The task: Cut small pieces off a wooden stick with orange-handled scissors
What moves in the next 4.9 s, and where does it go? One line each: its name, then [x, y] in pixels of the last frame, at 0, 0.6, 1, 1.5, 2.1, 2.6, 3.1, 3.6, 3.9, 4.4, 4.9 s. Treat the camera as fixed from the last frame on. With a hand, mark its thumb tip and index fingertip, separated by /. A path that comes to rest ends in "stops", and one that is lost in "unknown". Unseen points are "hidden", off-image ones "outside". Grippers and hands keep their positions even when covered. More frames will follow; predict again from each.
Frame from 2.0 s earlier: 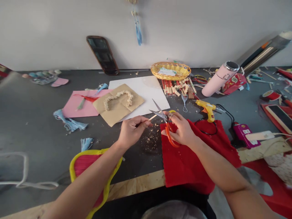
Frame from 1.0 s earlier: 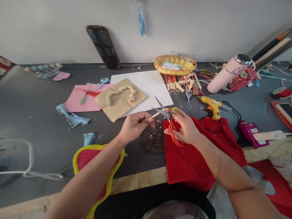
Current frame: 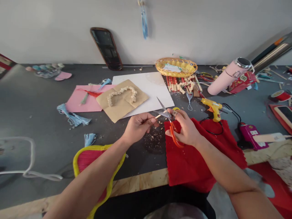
right hand: [166, 132]/[167, 110] [166, 133]/[167, 111] [165, 135]/[165, 112] [166, 131]/[167, 112] [165, 134]/[166, 113] [166, 137]/[164, 114] [165, 135]/[164, 114] [166, 135]/[166, 117] [167, 133]/[165, 117] [165, 136]/[166, 114] [165, 136]/[166, 114]

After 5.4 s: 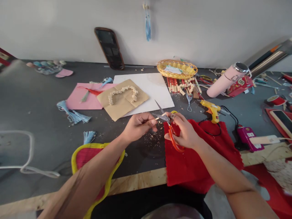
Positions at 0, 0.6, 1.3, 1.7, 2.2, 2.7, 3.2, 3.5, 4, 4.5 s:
orange-handled scissors: [169, 123] [170, 123] [170, 122] [170, 123] [171, 123] [171, 123] [170, 124] [170, 124] [168, 127] [174, 113]
thin wooden stick: [157, 119] [157, 119] [157, 116] [158, 118] [159, 116] [159, 117] [157, 119] [159, 117] [154, 114] [145, 105]
left hand: [158, 121]/[155, 127] [157, 121]/[155, 127] [157, 119]/[156, 123] [158, 120]/[155, 125] [158, 119]/[156, 125] [156, 118]/[156, 125] [158, 120]/[155, 126] [158, 120]/[156, 125] [155, 117]/[153, 123] [146, 109]/[146, 114]
right hand: [164, 137]/[165, 114] [164, 137]/[166, 114] [164, 134]/[167, 112] [164, 136]/[166, 112] [165, 136]/[166, 115] [166, 136]/[166, 114] [165, 135]/[164, 114] [165, 134]/[165, 116] [166, 138]/[163, 119] [174, 120]/[178, 104]

